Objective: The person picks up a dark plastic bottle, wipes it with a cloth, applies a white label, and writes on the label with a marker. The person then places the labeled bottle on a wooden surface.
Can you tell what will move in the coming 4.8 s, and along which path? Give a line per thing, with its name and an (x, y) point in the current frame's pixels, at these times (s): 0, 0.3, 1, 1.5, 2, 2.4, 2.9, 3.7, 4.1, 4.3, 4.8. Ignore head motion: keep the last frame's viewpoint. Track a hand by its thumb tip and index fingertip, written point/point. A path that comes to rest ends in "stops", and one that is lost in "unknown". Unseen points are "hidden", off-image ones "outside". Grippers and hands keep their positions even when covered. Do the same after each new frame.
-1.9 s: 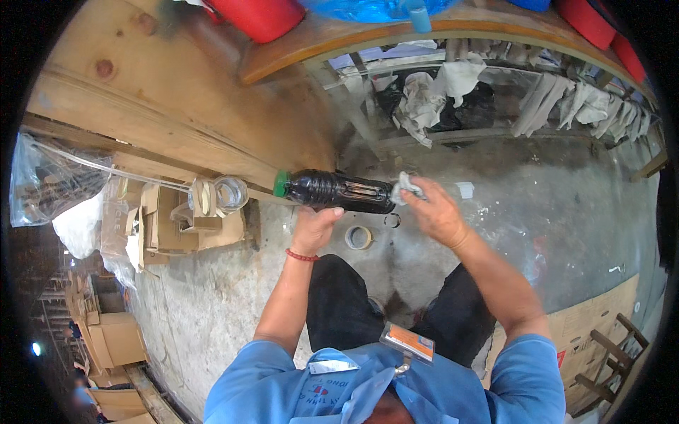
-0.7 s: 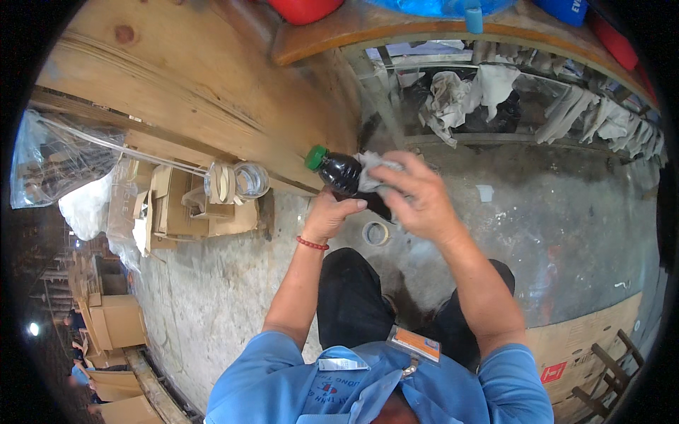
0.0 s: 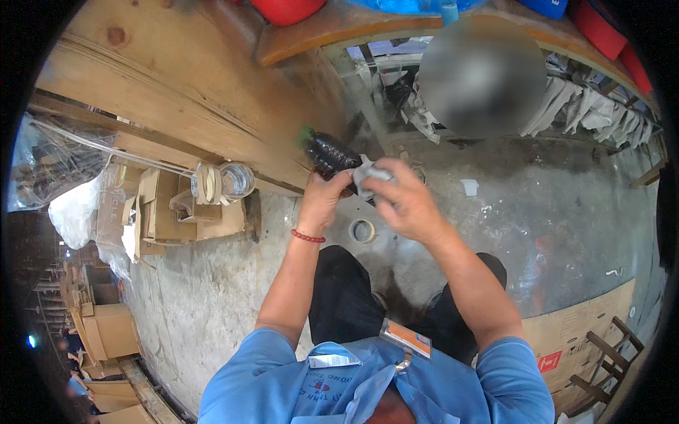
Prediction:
dark plastic bottle with green cap: (337, 161) (338, 169) (290, 225) (280, 238) (373, 153) (427, 144) (454, 167) (470, 188) (466, 189) (461, 189) (457, 197)
small grey-white cloth: (369, 175) (397, 190) (397, 190) (397, 190) (397, 190) (397, 190) (397, 190) (397, 190) (397, 190) (397, 190) hidden
roll of masking tape: (362, 230) (362, 230) (362, 230) (360, 231) (404, 193) (309, 177) (394, 226) (440, 304) (480, 276) (486, 256) (514, 226)
left hand: (353, 172)/(350, 161) (335, 164)/(330, 158) (305, 235)/(286, 220) (293, 247)/(282, 236) (365, 151)/(387, 149) (414, 135)/(445, 135) (429, 156)/(464, 147) (483, 192)/(484, 174) (483, 202)/(479, 171) (476, 206)/(474, 170) (461, 202)/(465, 181)
right hand: (384, 201)/(372, 183) (421, 225)/(417, 214) (410, 203)/(411, 196) (369, 233)/(374, 232) (468, 184)/(463, 155) (527, 223)/(518, 181) (513, 212)/(525, 204) (523, 232)/(535, 222) (514, 220)/(529, 215) (511, 217)/(527, 212) (488, 201)/(501, 178)

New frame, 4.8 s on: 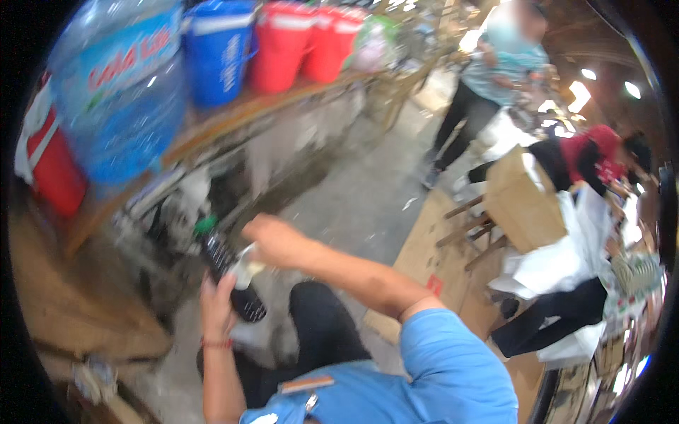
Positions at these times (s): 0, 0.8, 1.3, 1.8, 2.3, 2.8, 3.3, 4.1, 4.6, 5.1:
dark plastic bottle with green cap: (230, 271) (212, 276) (211, 274) (206, 275) (204, 277) (202, 284) (212, 289) (216, 289) (226, 293) (233, 296)
roll of masking tape: (255, 258) (200, 272) (211, 261) (237, 261) (233, 256) (198, 296) (184, 324) (246, 311) (203, 363) (231, 340)
left hand: (233, 272)/(229, 258) (215, 277)/(211, 263) (210, 283)/(201, 261) (223, 281)/(204, 266) (218, 279)/(198, 266) (194, 282)/(197, 271) (200, 288)/(200, 271) (228, 299)/(215, 289) (241, 310)/(221, 276) (240, 320)/(240, 289)
right hand: (251, 258)/(250, 237) (248, 315)/(234, 276) (241, 276)/(242, 265) (223, 284)/(220, 274) (221, 268)/(216, 274) (237, 279)/(232, 242) (235, 292)/(237, 267) (235, 296)/(239, 265) (251, 300)/(255, 288) (254, 304)/(254, 289)

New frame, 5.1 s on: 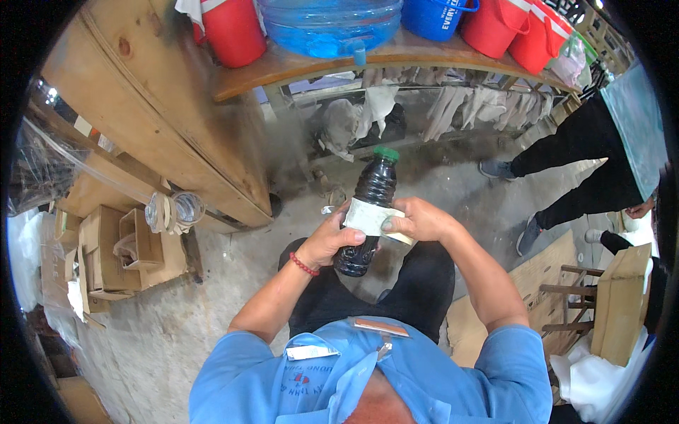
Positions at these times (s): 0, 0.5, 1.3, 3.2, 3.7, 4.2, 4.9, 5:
dark plastic bottle with green cap: (367, 212) (372, 209) (368, 200) (376, 214) (381, 218) (377, 214) (350, 224) (353, 225)
left hand: (362, 235)/(375, 209) (359, 206)/(364, 193) (365, 239)/(345, 198) (362, 256)/(372, 227) (365, 260)/(374, 226) (350, 250)/(380, 234) (363, 268)/(354, 225) (364, 269)/(356, 226)
right hand: (380, 230)/(385, 218) (379, 229)/(372, 205) (382, 223)/(387, 197) (388, 238)/(393, 205) (389, 243)/(396, 218) (386, 235)/(383, 215) (399, 253)/(396, 217) (399, 251)/(389, 218)

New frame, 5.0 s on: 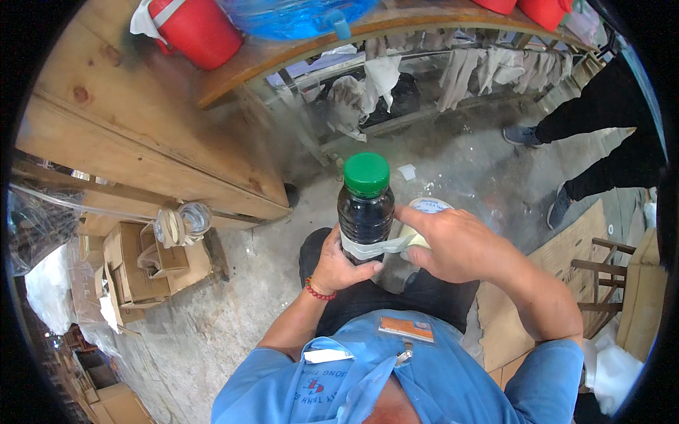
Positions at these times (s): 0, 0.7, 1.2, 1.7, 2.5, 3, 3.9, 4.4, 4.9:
dark plastic bottle with green cap: (365, 218) (366, 196) (359, 199) (358, 202) (279, 234) (106, 367) hidden hidden hidden
roll of masking tape: (425, 220) (423, 216) (403, 208) (398, 210) (320, 159) hidden hidden hidden hidden
left hand: (380, 266)/(369, 218) (380, 244)/(362, 196) (348, 244)/(379, 213) (380, 224)/(365, 189) (302, 247)/(274, 216) (109, 381)/(108, 351) unknown
right hand: (414, 250)/(402, 211) (424, 218)/(407, 200) (385, 219)/(388, 191) (394, 212)/(400, 206) (343, 184)/(327, 169) unknown

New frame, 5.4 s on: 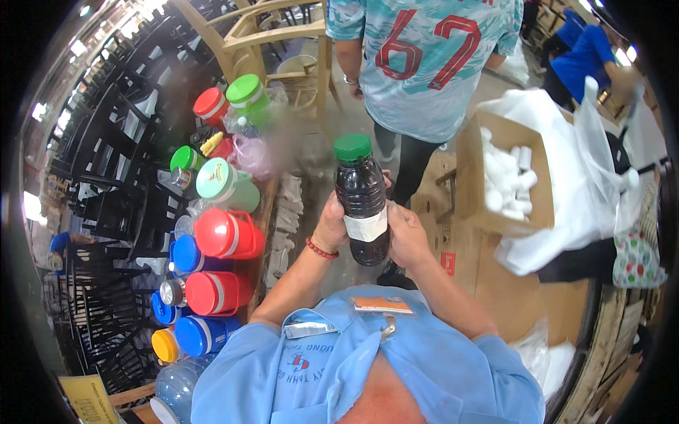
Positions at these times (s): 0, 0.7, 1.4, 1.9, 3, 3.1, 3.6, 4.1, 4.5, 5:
dark plastic bottle with green cap: (363, 202) (395, 54) (435, 19) (440, 3) outside outside outside outside outside outside
left hand: (330, 203)/(381, 182) (377, 35)/(411, 46) (444, 21)/(435, 17) (443, 5)/(441, 5) outside outside outside/(384, 2) outside outside outside
right hand: (390, 207)/(367, 195) (410, 67)/(400, 64) (440, 24)/(439, 23) (452, 8)/(452, 5) outside outside outside outside outside outside

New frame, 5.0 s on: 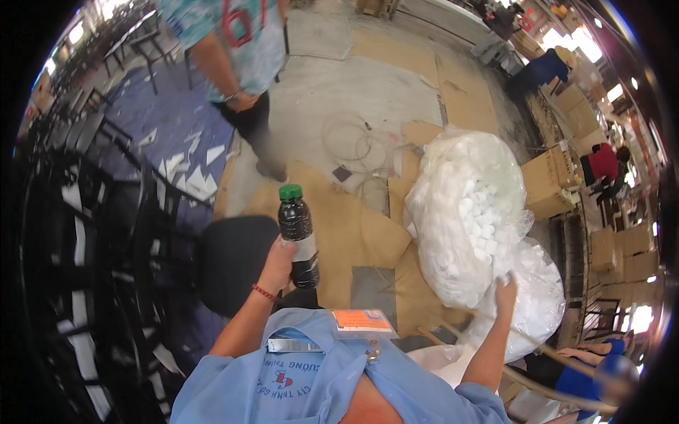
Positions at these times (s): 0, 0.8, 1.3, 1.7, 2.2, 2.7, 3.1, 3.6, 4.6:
dark plastic bottle with green cap: (298, 237) (408, 38) (444, 34) (496, 48) (520, 77) (553, 101) (555, 103) (568, 116) (556, 106)
left hand: (289, 238)/(302, 233) (406, 32)/(411, 40) (445, 31)/(445, 38) (496, 44)/(497, 52) (520, 71)/(520, 79) (553, 95)/(553, 104) (556, 97)/(554, 106) (569, 111)/(568, 122) (557, 101)/(557, 111)
right hand: (498, 277)/(510, 270) (466, 143)/(465, 146) (459, 125)/(456, 130) (457, 125)/(454, 127) (518, 118)/(516, 122) (570, 154)/(571, 156) (565, 155)/(565, 157) (579, 154)/(579, 156) (580, 150)/(580, 151)

